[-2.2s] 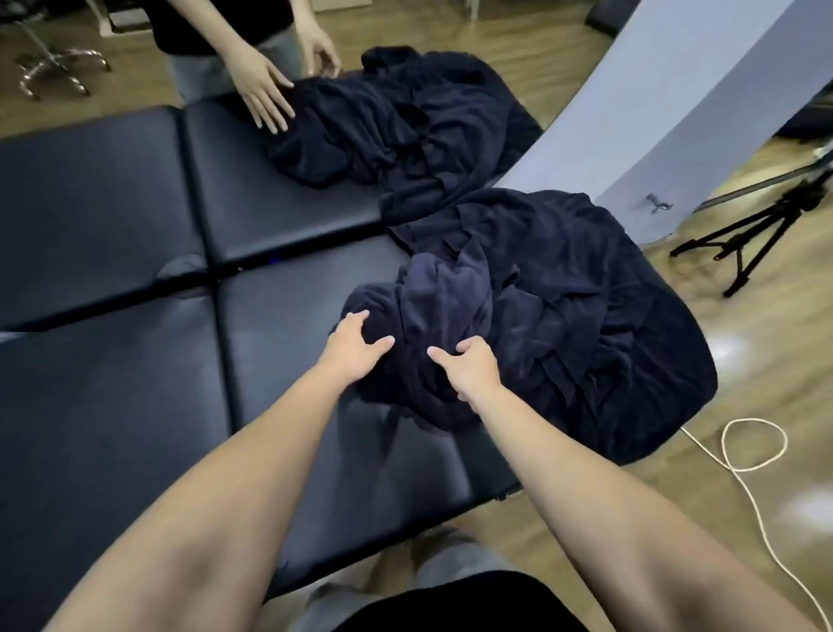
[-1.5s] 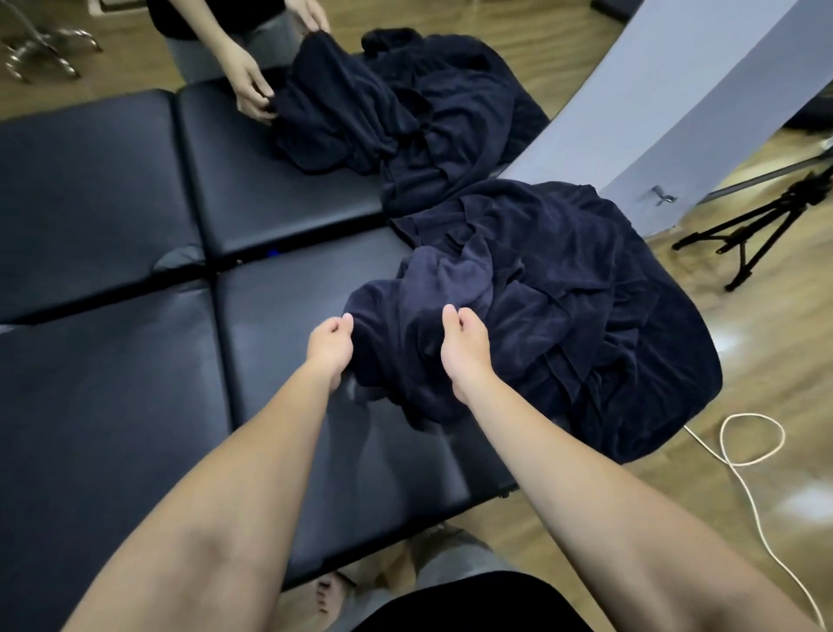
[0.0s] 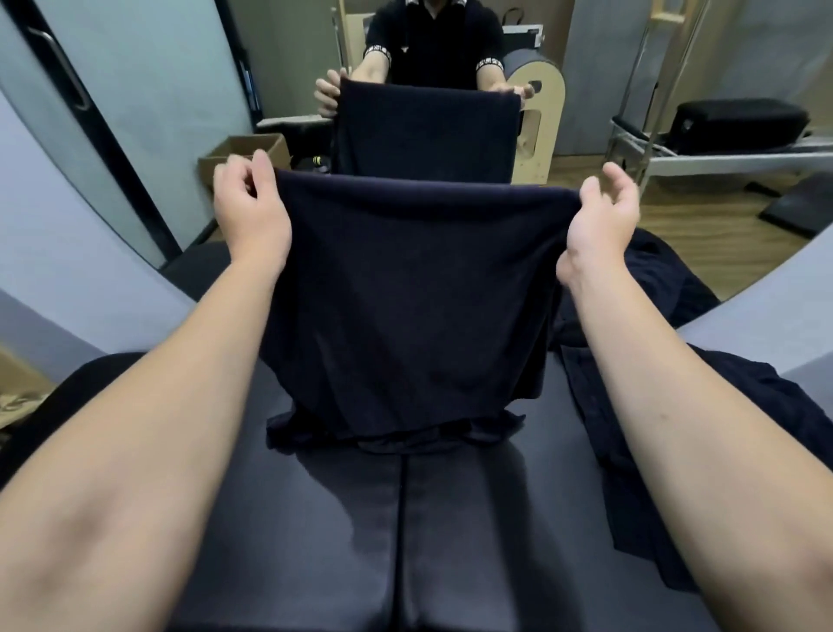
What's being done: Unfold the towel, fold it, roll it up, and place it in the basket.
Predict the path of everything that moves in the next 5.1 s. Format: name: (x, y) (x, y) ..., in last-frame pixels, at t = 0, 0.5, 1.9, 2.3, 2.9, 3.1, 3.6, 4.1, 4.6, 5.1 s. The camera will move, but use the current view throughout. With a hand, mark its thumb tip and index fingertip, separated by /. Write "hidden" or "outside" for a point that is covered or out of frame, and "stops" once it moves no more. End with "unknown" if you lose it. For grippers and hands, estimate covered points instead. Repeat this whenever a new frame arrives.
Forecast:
navy towel with white logo: (410, 310) (409, 338) (402, 480) (392, 430) (365, 325) (357, 320) (380, 321) (347, 253) (371, 286) (359, 317)
left hand: (256, 154)/(258, 194) (257, 185)/(259, 222) (338, 451)/(327, 466) (303, 373)/(305, 392) (229, 212)/(234, 246) (204, 184)/(204, 224) (146, 28)/(147, 85) outside outside outside
right hand: (588, 186)/(600, 168) (584, 213)/(582, 198) (452, 459)/(458, 463) (477, 387)/(472, 394) (496, 231)/(489, 243) (503, 197)/(490, 209) (569, 70)/(554, 86) outside outside outside

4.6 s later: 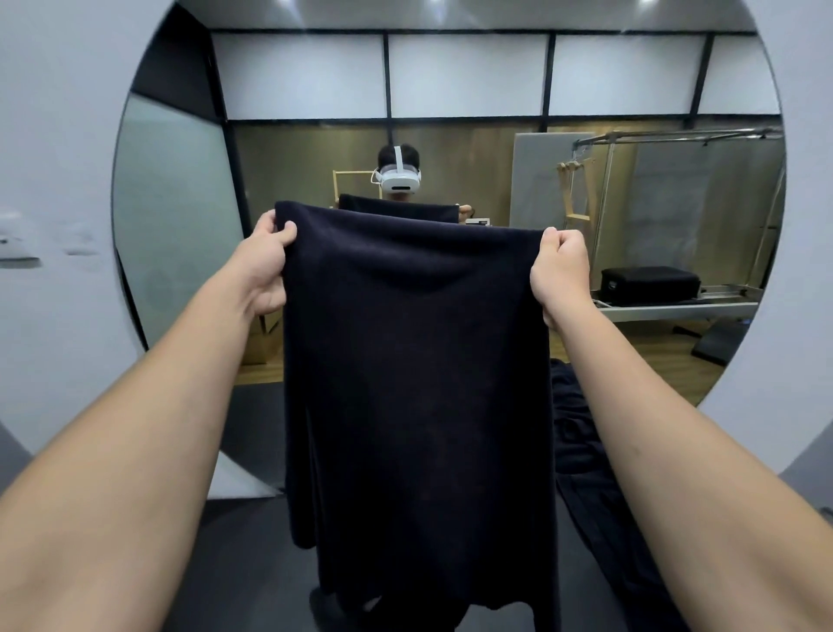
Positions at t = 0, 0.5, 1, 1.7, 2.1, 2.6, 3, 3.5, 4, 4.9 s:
navy towel with white logo: (423, 410) (414, 434) (420, 451) (435, 457) (413, 446) (409, 445) (413, 449) (418, 452) (409, 455) (434, 449)
left hand: (294, 225)/(305, 212) (277, 235)/(275, 220) (268, 273)/(292, 243) (321, 342)/(302, 318) (277, 248)/(275, 266) (286, 195)/(270, 235) (314, 175)/(299, 219) (309, 170)/(296, 209) (285, 181)/(277, 222) (240, 233)/(241, 268)
right hand: (557, 228)/(545, 237) (552, 239)/(541, 245) (532, 276)/(533, 268) (578, 286)/(565, 270) (541, 295)/(545, 295) (535, 329)/(548, 348) (514, 367)/(526, 392) (515, 388)/(538, 412) (524, 397)/(540, 415) (578, 334)/(578, 338)

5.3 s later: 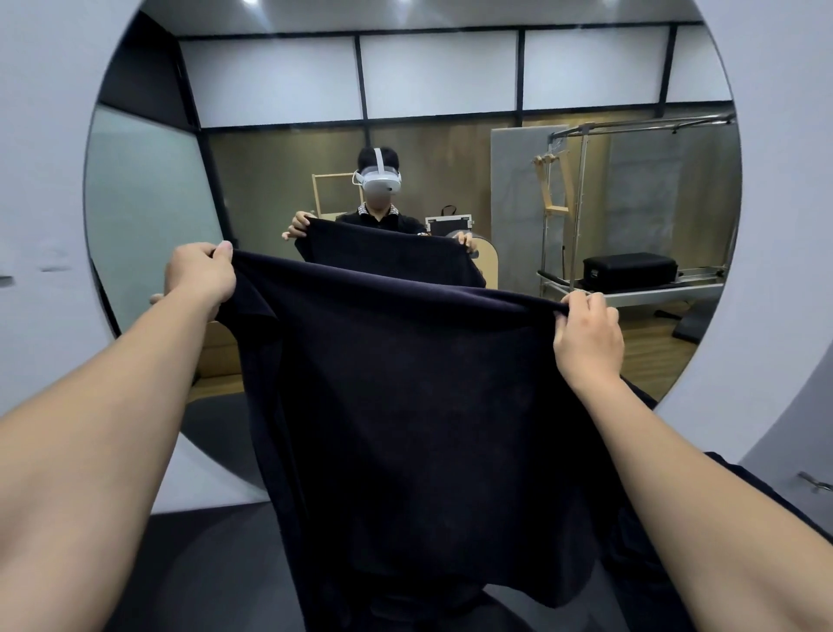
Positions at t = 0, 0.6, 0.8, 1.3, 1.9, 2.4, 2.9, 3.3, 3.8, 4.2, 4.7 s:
navy towel with white logo: (416, 443) (410, 438) (403, 447) (408, 446) (423, 446) (434, 428) (420, 418) (408, 420) (424, 456) (402, 437) (381, 425)
left hand: (219, 244)/(223, 278) (242, 271)/(240, 295) (287, 310)/(257, 318) (257, 308)/(274, 315) (437, 244)/(431, 258) (418, 239)/(428, 263) (371, 228)/(390, 226) (366, 230)/(385, 233) (346, 277)/(319, 292) (270, 328)/(256, 325) (243, 270)/(228, 296)
right hand: (562, 318)/(569, 311) (587, 281)/(591, 277) (592, 270)/(596, 267) (580, 260)/(586, 254) (487, 245)/(491, 240) (482, 252)/(491, 241) (447, 284)/(434, 326) (457, 276)/(444, 285) (538, 228)/(522, 232) (575, 222)/(595, 206) (620, 239)/(617, 246)

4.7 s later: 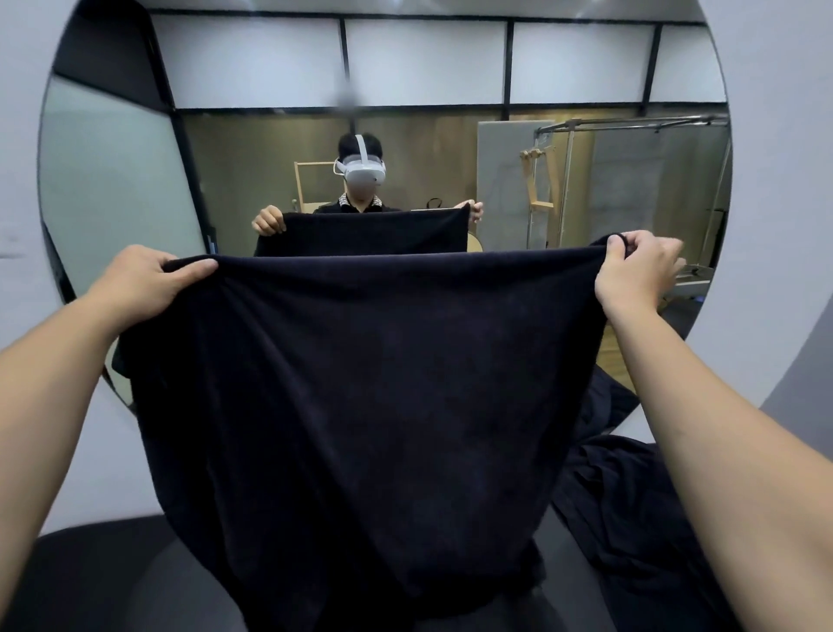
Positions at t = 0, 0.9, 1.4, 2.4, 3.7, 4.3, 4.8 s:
navy towel with white logo: (371, 430) (378, 445) (379, 453) (415, 447) (431, 428) (444, 429) (441, 424)
left hand: (220, 262)/(203, 290) (246, 267)/(217, 304) (256, 311)/(217, 341) (374, 265)/(384, 266) (428, 245)/(410, 260) (440, 274)/(450, 280) (425, 264)/(434, 274)
right hand: (622, 236)/(618, 244) (585, 293)/(580, 273) (575, 307)/(582, 312) (421, 291)/(411, 271) (459, 260)/(443, 255) (461, 264)/(457, 256) (459, 263)/(447, 262)

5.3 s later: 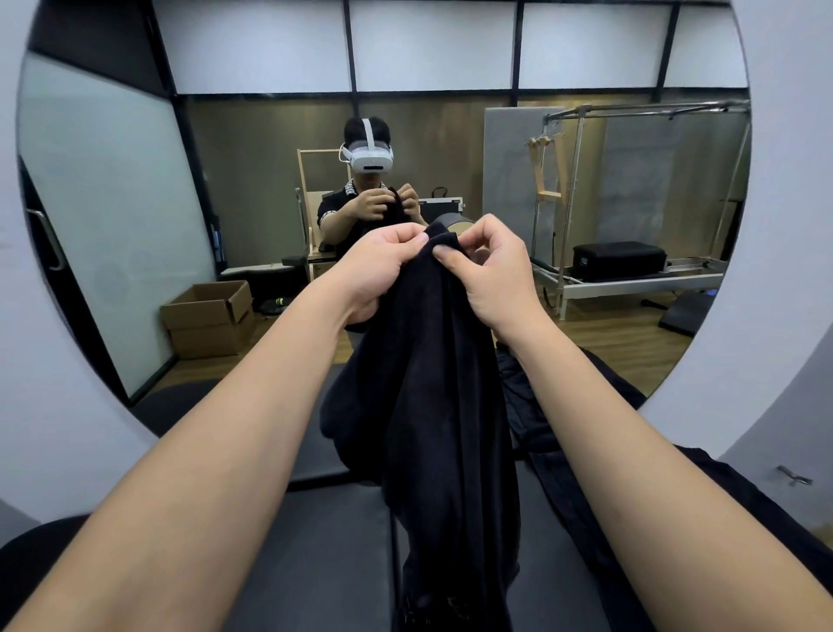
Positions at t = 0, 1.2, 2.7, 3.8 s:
navy towel with white logo: (436, 430) (492, 375) (543, 391) (499, 394)
left hand: (427, 238)/(442, 248) (390, 303)/(372, 333) (417, 355)/(439, 343) (385, 231)/(354, 262)
right hand: (436, 250)/(461, 251) (570, 155)/(566, 170) (636, 169)/(628, 182) (643, 169)/(634, 181)

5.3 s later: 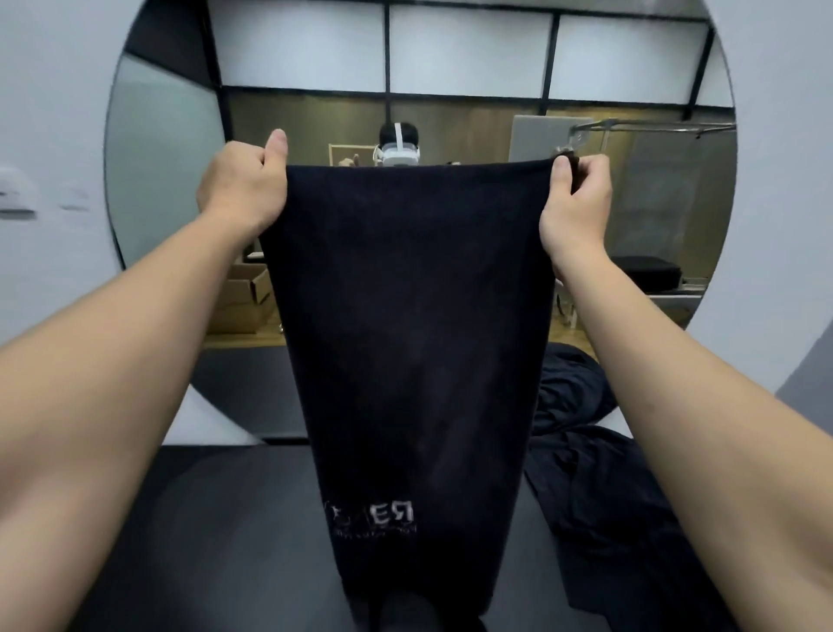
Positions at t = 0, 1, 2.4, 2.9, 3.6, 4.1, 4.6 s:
navy towel with white logo: (410, 371) (388, 443) (388, 530) (383, 494) (388, 528) stops
left hand: (275, 130)/(260, 192) (314, 266)/(280, 301) (328, 509)/(317, 500) (326, 420)/(322, 414) (319, 493)/(318, 487) (329, 499)/(319, 491) (336, 466)/(334, 473)
right hand: (567, 161)/(568, 175) (470, 281)/(475, 289) (451, 495)/(449, 489) (441, 418)/(437, 410) (447, 481)/(439, 478) (429, 484)/(446, 490) (423, 475)/(430, 474)

